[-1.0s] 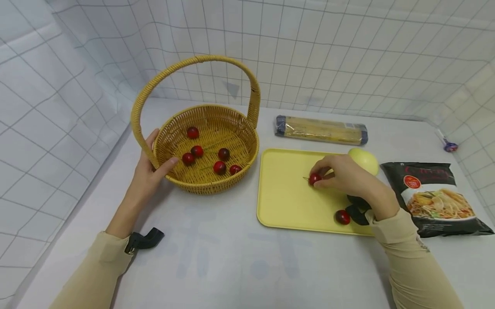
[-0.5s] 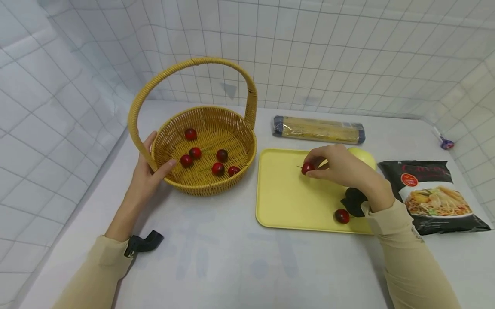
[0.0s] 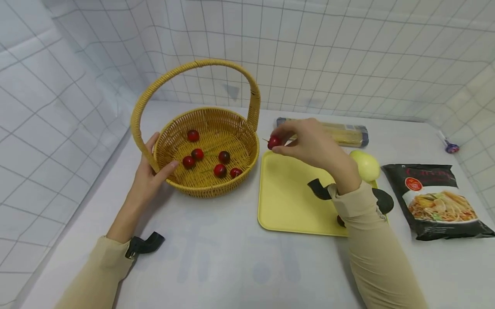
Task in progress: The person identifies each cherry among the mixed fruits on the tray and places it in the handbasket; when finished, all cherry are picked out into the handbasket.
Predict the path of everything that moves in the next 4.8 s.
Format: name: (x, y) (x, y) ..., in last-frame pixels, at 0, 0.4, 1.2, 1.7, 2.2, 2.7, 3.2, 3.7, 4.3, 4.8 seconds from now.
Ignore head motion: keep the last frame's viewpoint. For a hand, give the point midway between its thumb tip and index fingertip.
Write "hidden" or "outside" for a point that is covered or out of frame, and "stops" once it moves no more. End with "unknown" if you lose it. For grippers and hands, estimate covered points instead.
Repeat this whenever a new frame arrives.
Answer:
dark red cherry: (273, 143) (257, 131) (222, 144) stops
right hand: (264, 148) (246, 134) (245, 137) (248, 141) (265, 154) (285, 169) (309, 185) (325, 206) (327, 222) (326, 223)

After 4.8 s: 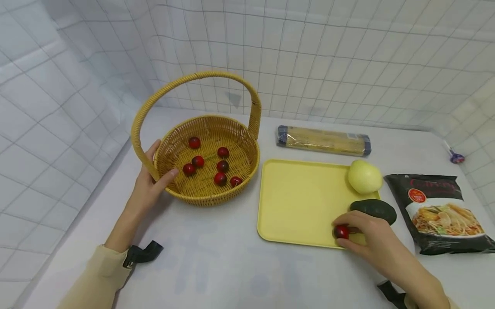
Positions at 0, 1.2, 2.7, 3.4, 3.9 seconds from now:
dark red cherry: (341, 232) (275, 184) (178, 162) stops
yellow wicker handbasket: (207, 160) (207, 155) (206, 156) (207, 155) (208, 149)
right hand: (327, 233) (263, 191) (260, 183) (328, 181) (338, 181)

